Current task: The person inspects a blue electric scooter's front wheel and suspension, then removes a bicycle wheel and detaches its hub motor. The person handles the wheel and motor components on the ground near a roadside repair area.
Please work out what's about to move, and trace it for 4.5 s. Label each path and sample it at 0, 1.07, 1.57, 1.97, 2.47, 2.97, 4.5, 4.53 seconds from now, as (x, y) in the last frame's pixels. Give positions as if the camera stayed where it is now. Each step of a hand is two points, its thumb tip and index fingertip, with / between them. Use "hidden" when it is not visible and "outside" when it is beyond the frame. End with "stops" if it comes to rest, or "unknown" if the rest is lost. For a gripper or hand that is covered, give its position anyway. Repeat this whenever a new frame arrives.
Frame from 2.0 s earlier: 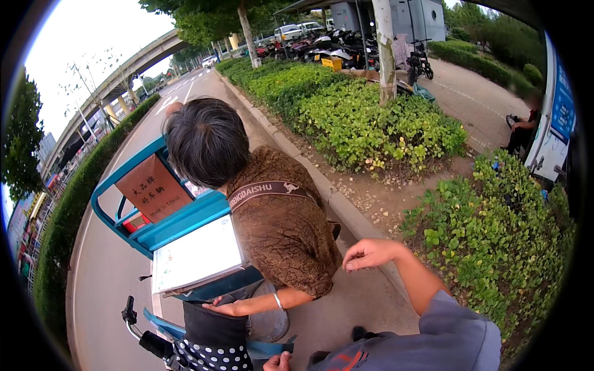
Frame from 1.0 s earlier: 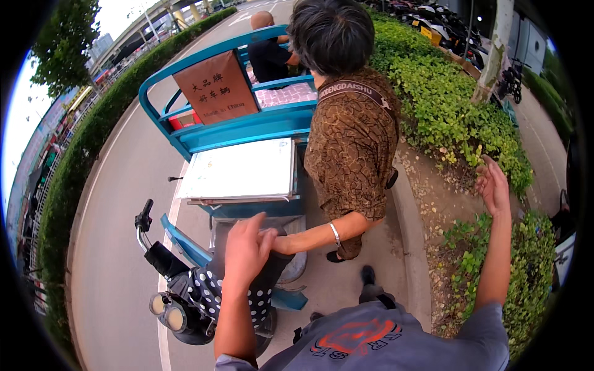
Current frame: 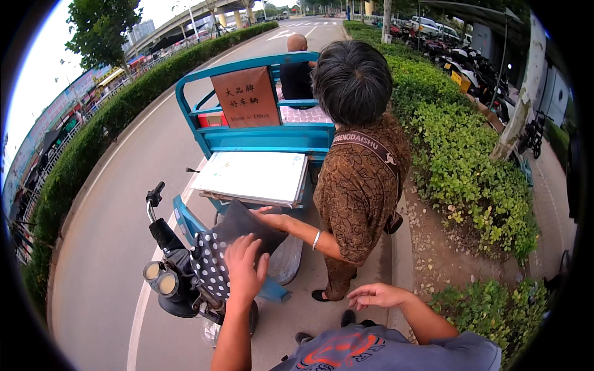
left hand: (266, 258)/(260, 243) outside/(350, 363) (316, 341)/(312, 341) (368, 294)/(366, 292) (442, 234)/(439, 236) (475, 220)/(472, 224) (554, 219)/(552, 220) (555, 218)/(552, 219)
right hand: (358, 300)/(348, 298) (332, 341)/(322, 342) (428, 333)/(424, 330) (448, 318)/(447, 317) (465, 329)/(460, 334) (456, 325)/(450, 326) (546, 275)/(545, 277) (548, 273)/(547, 275)

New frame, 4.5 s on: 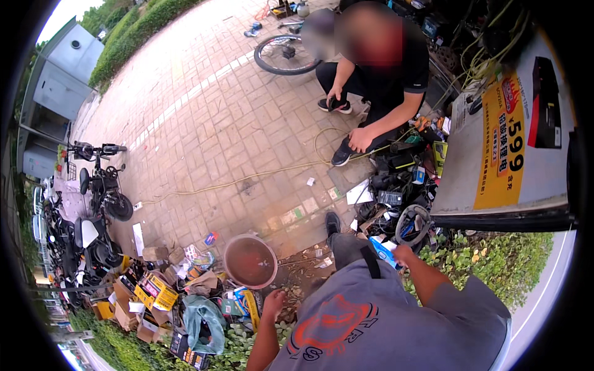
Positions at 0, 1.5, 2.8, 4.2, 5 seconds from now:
left hand: (282, 292)/(283, 292) (220, 84)/(221, 88) (345, 38)/(348, 42) (330, 63)/(334, 65) (318, 76)/(321, 81)
right hand: (391, 255)/(394, 259) (313, 41)/(314, 45) outside (280, 31)/(279, 32) (263, 48)/(265, 48)

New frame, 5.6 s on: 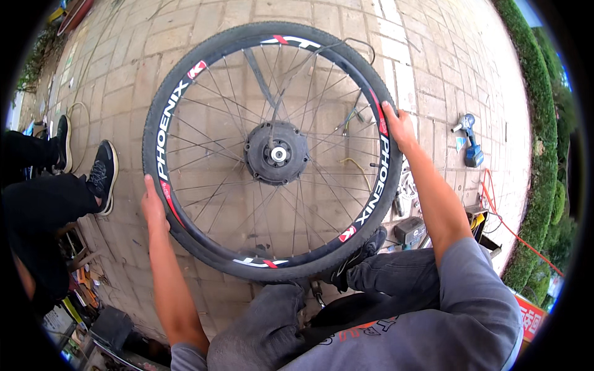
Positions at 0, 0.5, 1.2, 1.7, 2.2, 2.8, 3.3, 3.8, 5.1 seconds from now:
black Phoenix bicycle wheel: (274, 151) (274, 151) (268, 152) (269, 154) (261, 162) (262, 159) (261, 159) (266, 155) (282, 187)
geared hub motor core with axle and cable: (277, 153) (276, 151) (280, 143) (279, 154) (274, 157) (268, 159) (279, 156) (317, 130) (418, 223)
left hand: (147, 176)/(164, 185) (155, 171)/(163, 177) (160, 170)/(166, 179) (162, 175)/(154, 186) (204, 186)/(175, 174) (272, 207)/(264, 202) (269, 211)/(267, 206) (272, 207)/(264, 205) (487, 236)/(461, 200)
right hand: (385, 105)/(390, 120) (377, 108)/(386, 116) (374, 98)/(385, 105) (375, 106)/(389, 112) (283, 84)/(283, 92) (276, 105)/(278, 132) (319, 40)/(316, 93) outside/(414, 39) unknown

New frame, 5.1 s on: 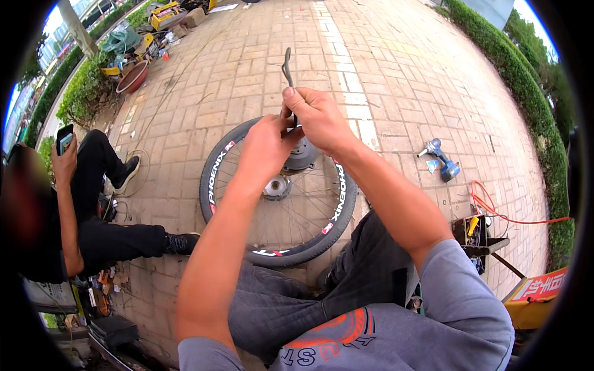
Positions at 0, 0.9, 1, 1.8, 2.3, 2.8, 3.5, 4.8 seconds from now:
geared hub motor core with axle and cable: (298, 151) (303, 190) (308, 191) (442, 131) (405, 22) (241, 71) (290, 118) (251, 164)
left hand: (298, 131)/(290, 129) (307, 158)/(294, 164) (324, 154)/(306, 159) (299, 128)/(298, 125) (313, 145)/(316, 143) (312, 154)/(300, 123) (174, 128)/(184, 120) (179, 137)/(189, 139)
right hand: (285, 89)/(286, 117) (307, 184)/(314, 173) (319, 182)/(326, 173) (494, 121)/(485, 134) (466, 41)/(463, 51) (297, 71)/(288, 83) (332, 134)/(321, 140) (282, 168)/(281, 191)

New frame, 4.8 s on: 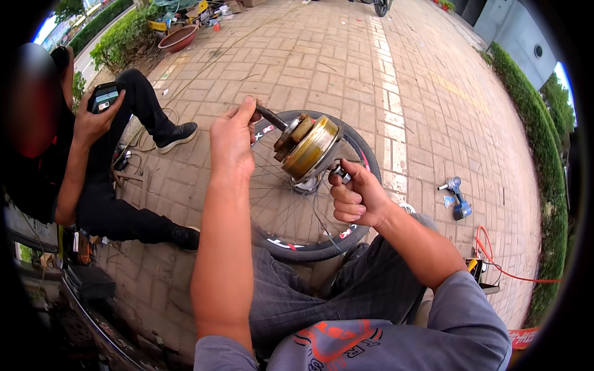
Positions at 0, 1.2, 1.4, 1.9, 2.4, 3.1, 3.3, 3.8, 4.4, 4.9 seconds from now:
geared hub motor core with axle and cable: (309, 148) (328, 158) (336, 160) (351, 155) (341, 153) (326, 160) (333, 163) (329, 171) stops
left hand: (250, 98)/(258, 104) (270, 96)/(275, 103) (280, 103)/(288, 107) (279, 106)/(292, 104) (274, 106)/(286, 106) (270, 108)/(280, 110) (272, 104)/(284, 105) stops
right hand: (344, 160)/(341, 181) (350, 163)/(346, 190) (349, 167)/(350, 188) (368, 152)/(356, 163) (366, 160)/(361, 176) (343, 195)/(345, 190) (341, 193)/(340, 193) (333, 206)/(329, 203) (334, 211)/(337, 212) (331, 211)/(327, 211)

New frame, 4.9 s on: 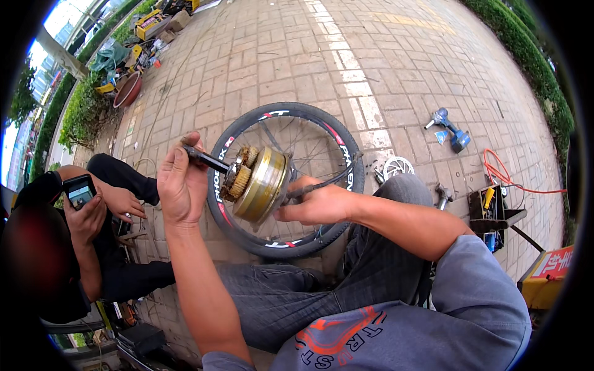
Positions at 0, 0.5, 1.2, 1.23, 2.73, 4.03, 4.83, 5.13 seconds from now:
geared hub motor core with axle and cable: (259, 184) (266, 183) (266, 171) (265, 172) (272, 158) (299, 115) hidden hidden
left hand: (178, 150)/(191, 136) (183, 149)/(198, 139) (197, 149)/(200, 145) (197, 149)/(199, 146) (179, 202)/(167, 204) (198, 169)/(176, 163) (178, 169)/(167, 163) (177, 162)/(169, 155)
right hand: (280, 217)/(284, 214) (282, 211)/(281, 210) (290, 189)/(299, 189) (290, 189)/(298, 188) (283, 188)/(283, 191) (303, 144)/(312, 157) (534, 61)/(545, 88) unknown

